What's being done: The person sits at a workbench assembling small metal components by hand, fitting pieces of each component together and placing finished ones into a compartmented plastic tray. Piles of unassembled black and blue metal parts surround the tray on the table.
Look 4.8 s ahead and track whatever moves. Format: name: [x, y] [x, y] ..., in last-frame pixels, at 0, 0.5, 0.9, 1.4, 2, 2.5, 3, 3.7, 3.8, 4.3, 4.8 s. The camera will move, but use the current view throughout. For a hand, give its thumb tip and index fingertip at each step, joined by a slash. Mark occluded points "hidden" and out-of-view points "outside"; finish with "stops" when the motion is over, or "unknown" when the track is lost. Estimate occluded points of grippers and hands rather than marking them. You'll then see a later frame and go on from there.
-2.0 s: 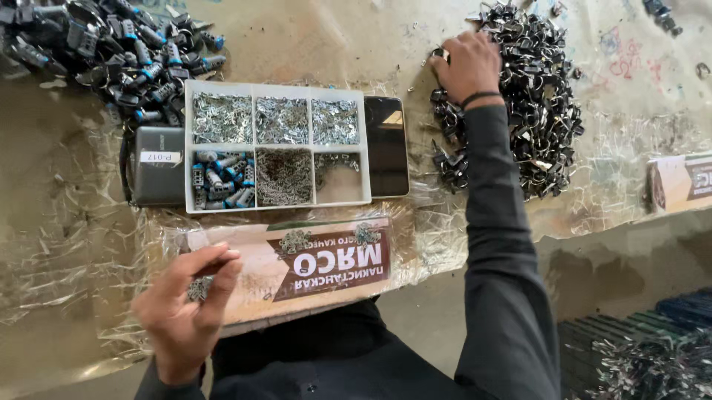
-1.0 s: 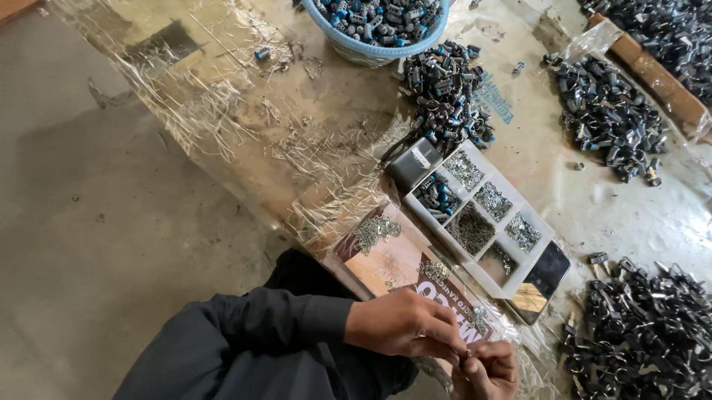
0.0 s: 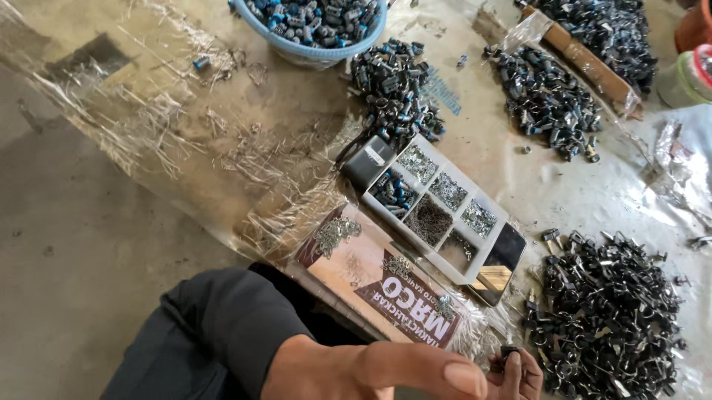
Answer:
pair of black-headed keys on a ring: [508, 351] [497, 342] [486, 334] [479, 330] [487, 329] [503, 331] stops
gray lock cylinder with blue ring: hidden hidden hidden hidden hidden hidden [455, 244] [438, 211] [434, 209] [420, 218] [422, 221]
left hand: outside outside/[549, 393] outside outside [358, 225]/[380, 203] [383, 192]/[382, 188] [437, 254]/[454, 250] [448, 229]/[456, 204] [443, 224]/[452, 200] [420, 229]/[430, 205] [416, 228]/[430, 207]
right hand: [516, 353]/[515, 347] [517, 335]/[521, 333] [487, 337]/[492, 336] [485, 338]/[490, 334] [487, 336]/[493, 328] [471, 333]/[479, 330] [460, 260]/[465, 251] [446, 231]/[454, 233] [432, 232]/[442, 232] [436, 227]/[430, 234] [431, 227]/[427, 232]

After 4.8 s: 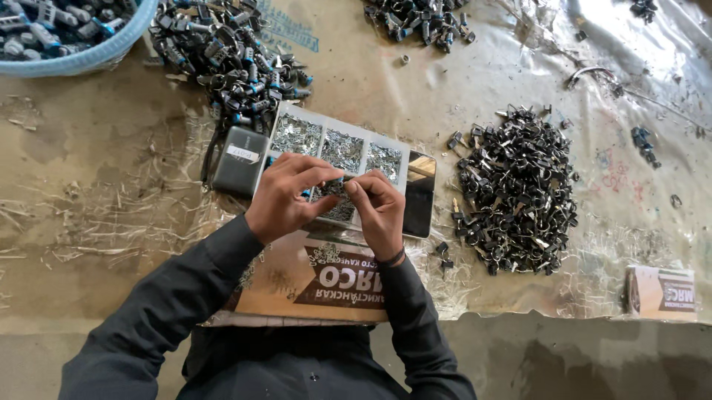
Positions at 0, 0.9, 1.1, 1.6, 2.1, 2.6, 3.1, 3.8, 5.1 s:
gray lock cylinder with blue ring: [339, 187] [328, 180] [336, 178] [335, 186] [340, 187] [338, 188] [341, 187] [340, 189] [362, 171]
left hand: [336, 198]/[339, 173] [349, 193]/[347, 165] [343, 191]/[342, 162] [334, 200]/[342, 172] [334, 199]/[337, 173] [332, 197]/[339, 175] [340, 200]/[340, 173] [343, 200]/[343, 173] [364, 187]/[361, 157]
right hand: [350, 186]/[349, 191] outside/[411, 389] outside [341, 194]/[346, 187] [350, 187]/[347, 188] [345, 188]/[344, 186] [351, 182]/[352, 188] [344, 186]/[349, 183] [378, 171]/[381, 162]

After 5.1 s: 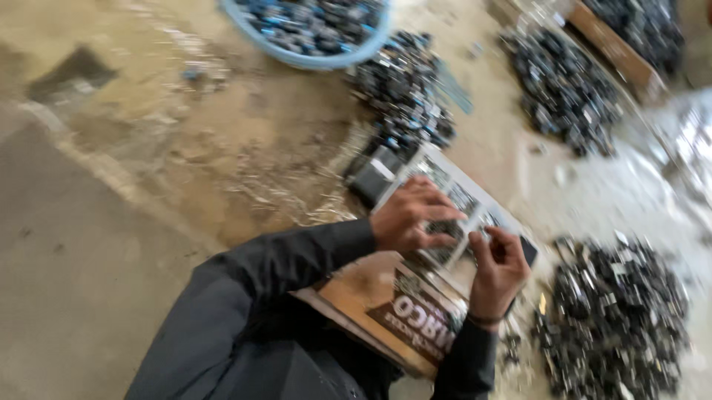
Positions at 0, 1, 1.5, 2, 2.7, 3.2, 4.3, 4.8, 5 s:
gray lock cylinder with blue ring: [458, 229] [455, 229] [440, 232] stops
left hand: [453, 244]/[463, 216] [452, 243]/[466, 216] [436, 245]/[446, 220] [435, 244]/[445, 223] [429, 240]/[442, 217] stops
right hand: [470, 237]/[476, 231] [458, 229]/[463, 224] [450, 241]/[449, 245] [441, 241]/[441, 242] [440, 232]/[444, 229] [440, 228]/[444, 227] [442, 241]/[443, 240] [442, 237]/[447, 236] [445, 237]/[449, 238]

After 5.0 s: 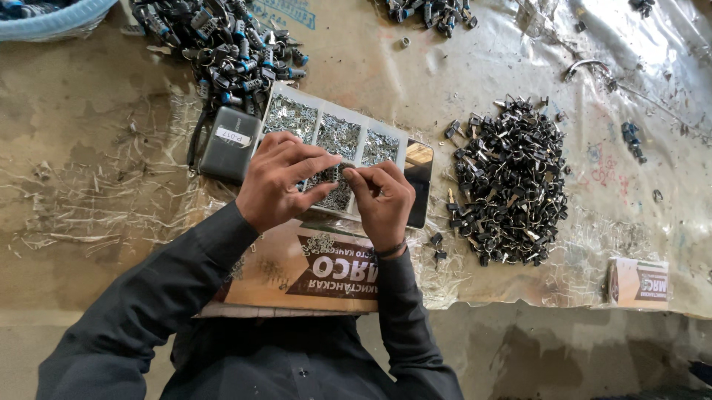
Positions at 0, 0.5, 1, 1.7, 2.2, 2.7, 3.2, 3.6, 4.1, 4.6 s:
gray lock cylinder with blue ring: [336, 172] [336, 174] [337, 175] [320, 184] [302, 174] [247, 276] [330, 337] [335, 341] stops
left hand: [333, 187]/[336, 159] [334, 189]/[333, 160] [336, 190]/[335, 160] [318, 196]/[321, 171] [307, 185]/[305, 154] [248, 274]/[237, 250] [331, 352]/[336, 316] [328, 359]/[339, 322] [327, 355]/[335, 326] [328, 360]/[338, 329]
right hand: [348, 172]/[353, 171] [347, 177]/[346, 174] [348, 174]/[348, 179] [324, 189]/[328, 170] [400, 233]/[409, 220] [320, 321]/[367, 271] [339, 346]/[338, 340] [339, 360]/[343, 348] [340, 342]/[345, 336] [344, 342]/[348, 337]

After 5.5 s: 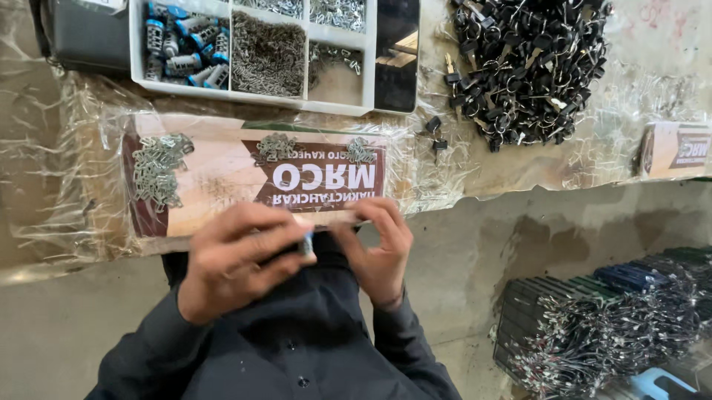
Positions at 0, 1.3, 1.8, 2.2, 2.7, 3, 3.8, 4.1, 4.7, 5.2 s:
gray lock cylinder with blue ring: [306, 243] [328, 242] [327, 238] [287, 226] [279, 226] [299, 231] [310, 229] [277, 237] [191, 230] [188, 226]
left hand: [304, 259]/[303, 226] [321, 256]/[325, 224] [323, 249]/[325, 223] [289, 241]/[280, 209] [281, 238]/[273, 207] [296, 246]/[293, 212] [306, 244]/[305, 217] [271, 251]/[258, 221] [204, 239]/[167, 213] [202, 236]/[163, 208]
right hand: [333, 232]/[350, 209] [341, 236]/[343, 232] [339, 238]/[343, 231] [295, 206]/[310, 165] [311, 242]/[306, 234] [334, 221]/[335, 214] [323, 233]/[327, 221] [300, 242]/[305, 225] [285, 217]/[304, 168] [274, 231]/[292, 189]

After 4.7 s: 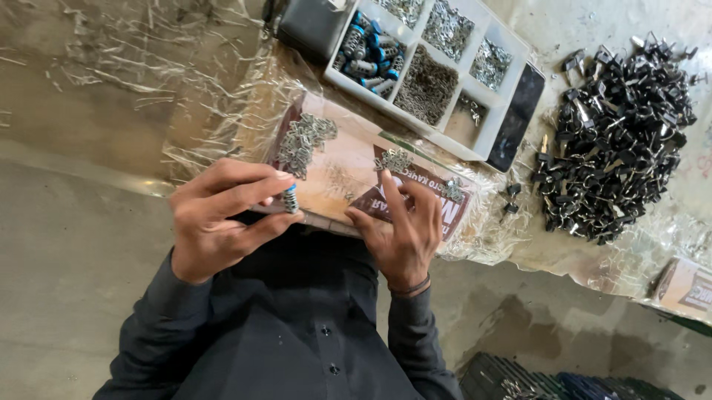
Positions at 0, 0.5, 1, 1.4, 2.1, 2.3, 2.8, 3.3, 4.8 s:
gray lock cylinder with blue ring: [290, 199] [289, 194] [291, 197] [280, 200] [325, 229] [326, 228] [348, 242] [341, 237] [322, 230]
left hand: [292, 210]/[283, 177] [290, 207]/[283, 171] [294, 208]/[287, 175] [282, 212]/[273, 177] [320, 240]/[324, 209] [325, 239]/[327, 207] [344, 253]/[350, 223] [334, 248]/[348, 221] [322, 239]/[322, 208]
right hand: [347, 217]/[385, 183] [333, 226]/[366, 196] [334, 217]/[366, 184] [297, 210]/[326, 154] [342, 231]/[343, 221] [355, 238]/[357, 234] [356, 248]/[360, 244] [346, 246]/[355, 238] [356, 218]/[361, 212]

